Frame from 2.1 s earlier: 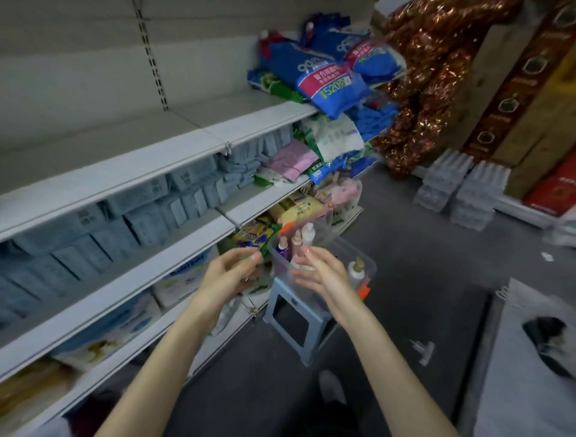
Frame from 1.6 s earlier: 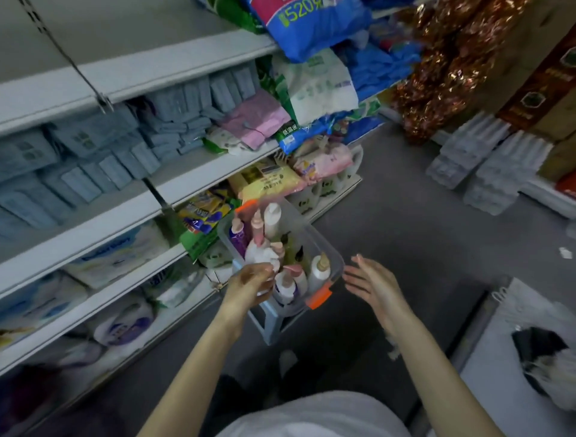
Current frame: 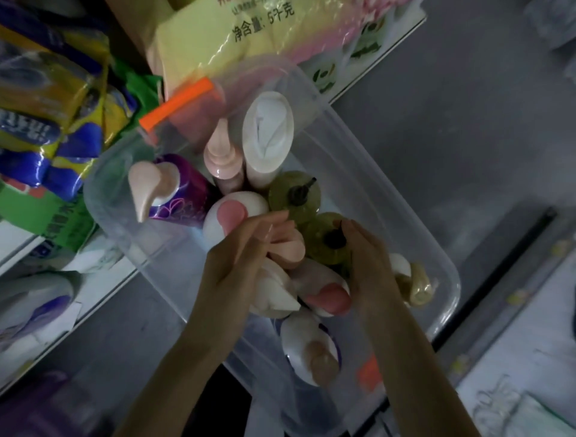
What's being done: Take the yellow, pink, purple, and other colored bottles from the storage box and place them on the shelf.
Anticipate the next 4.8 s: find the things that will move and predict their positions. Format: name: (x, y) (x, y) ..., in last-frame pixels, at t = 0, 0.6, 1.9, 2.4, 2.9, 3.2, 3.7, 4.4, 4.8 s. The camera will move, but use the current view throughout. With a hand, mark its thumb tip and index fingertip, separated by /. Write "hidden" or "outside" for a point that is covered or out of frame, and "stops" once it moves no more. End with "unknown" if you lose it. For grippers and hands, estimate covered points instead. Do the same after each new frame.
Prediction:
yellow bottle with black pump: (326, 239) (335, 246) hidden hidden hidden hidden hidden hidden hidden
right hand: (334, 215)/(326, 220) (397, 211)/(329, 233) unknown

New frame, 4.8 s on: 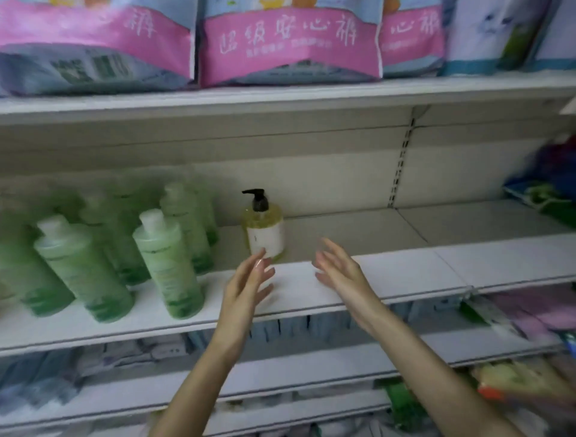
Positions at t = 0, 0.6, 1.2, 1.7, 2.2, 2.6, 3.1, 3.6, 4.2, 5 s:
yellow bottle with black pump: hidden hidden outside outside outside outside outside outside outside (289, 276)
left hand: (262, 264)/(268, 248) outside outside outside outside outside outside outside outside/(444, 426) (293, 295)/(269, 269)
right hand: (315, 253)/(318, 237) outside outside outside outside outside outside outside outside (284, 243)/(269, 239)

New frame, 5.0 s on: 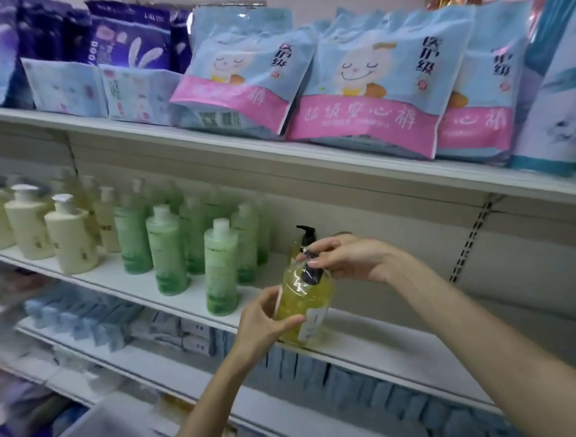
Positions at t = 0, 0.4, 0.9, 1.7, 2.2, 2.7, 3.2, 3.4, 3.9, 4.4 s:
left hand: (303, 322)/(291, 292) (304, 311)/(287, 289) (302, 309)/(290, 283) (343, 308)/(337, 293) outside outside outside outside outside outside
right hand: (306, 270)/(296, 264) (296, 260)/(290, 260) (329, 256)/(323, 247) (439, 357)/(430, 345) outside outside outside outside outside outside

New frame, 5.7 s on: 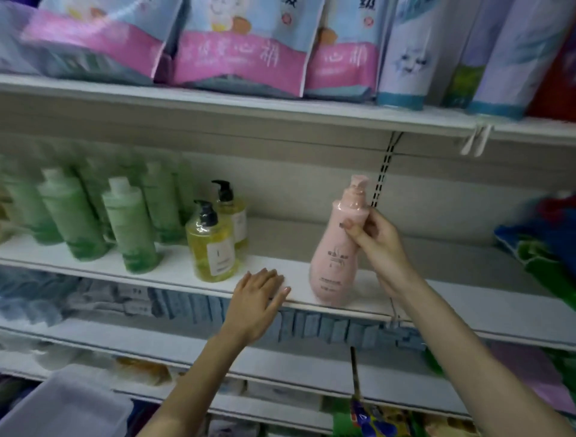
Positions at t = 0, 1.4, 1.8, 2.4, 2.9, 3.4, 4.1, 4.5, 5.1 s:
pink pump bottle: (339, 248) (286, 214) (282, 212) (278, 219) stops
left hand: (285, 287)/(283, 275) (273, 297)/(276, 268) (271, 297)/(274, 268) (410, 405)/(397, 367) outside outside outside outside outside
right hand: (343, 222)/(344, 207) (272, 236)/(285, 214) (271, 236)/(286, 215) (467, 376)/(467, 357) outside outside outside outside outside

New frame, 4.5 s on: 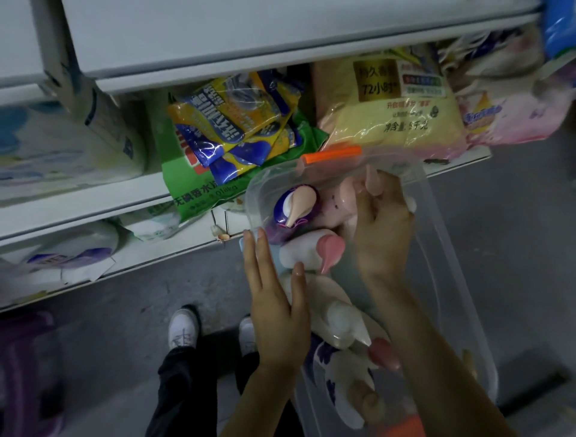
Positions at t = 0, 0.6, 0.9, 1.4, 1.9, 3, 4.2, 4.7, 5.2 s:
pink pump bottle: (340, 204) (475, 277) hidden hidden hidden hidden hidden hidden hidden
left hand: (298, 262)/(259, 225) (306, 294)/(260, 202) unknown
right hand: (362, 184)/(371, 168) outside unknown

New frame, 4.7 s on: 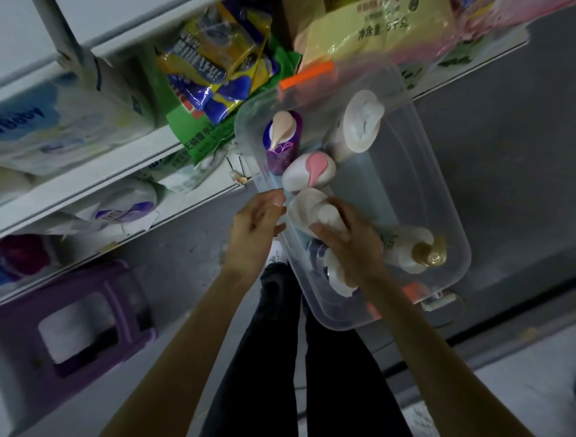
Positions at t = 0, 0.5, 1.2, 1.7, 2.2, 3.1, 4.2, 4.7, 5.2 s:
white and gold Olay pump bottle: (314, 214) (314, 215) (403, 222) hidden hidden hidden hidden hidden hidden
left hand: (277, 198)/(284, 191) (279, 201)/(286, 193) (369, 206)/(365, 159) unknown
right hand: (313, 222)/(324, 201) (316, 214)/(323, 199) outside/(505, 114) unknown

